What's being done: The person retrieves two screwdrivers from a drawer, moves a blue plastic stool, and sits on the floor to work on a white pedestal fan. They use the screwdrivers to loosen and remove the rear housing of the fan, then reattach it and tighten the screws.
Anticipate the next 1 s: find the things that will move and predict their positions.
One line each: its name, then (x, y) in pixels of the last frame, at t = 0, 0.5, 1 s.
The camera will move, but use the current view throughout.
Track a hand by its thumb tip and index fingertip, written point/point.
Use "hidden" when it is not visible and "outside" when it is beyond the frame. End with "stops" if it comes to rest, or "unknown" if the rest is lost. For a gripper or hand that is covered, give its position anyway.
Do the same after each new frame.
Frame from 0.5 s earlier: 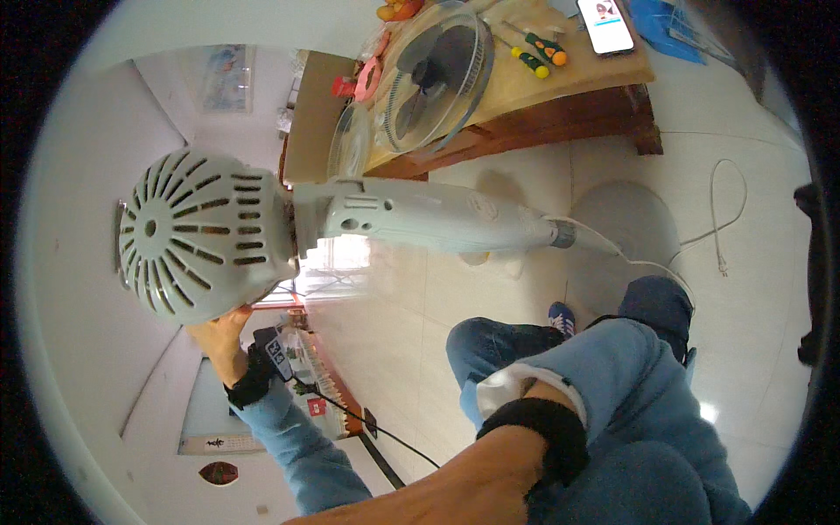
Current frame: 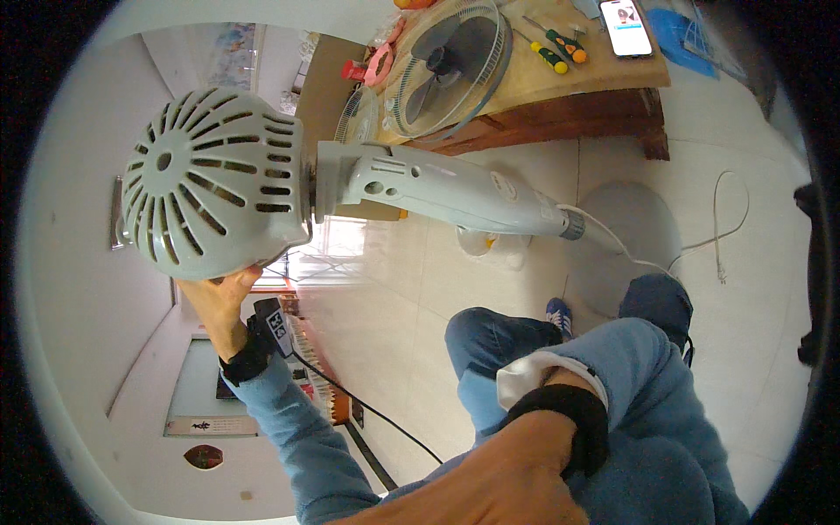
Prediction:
white pedestal fan: (387, 182) (401, 170) (403, 181)
left hand: (254, 268)/(198, 217) (269, 252)/(202, 199) (261, 252)/(205, 231)
right hand: outside outside (580, 89)/(576, 97)

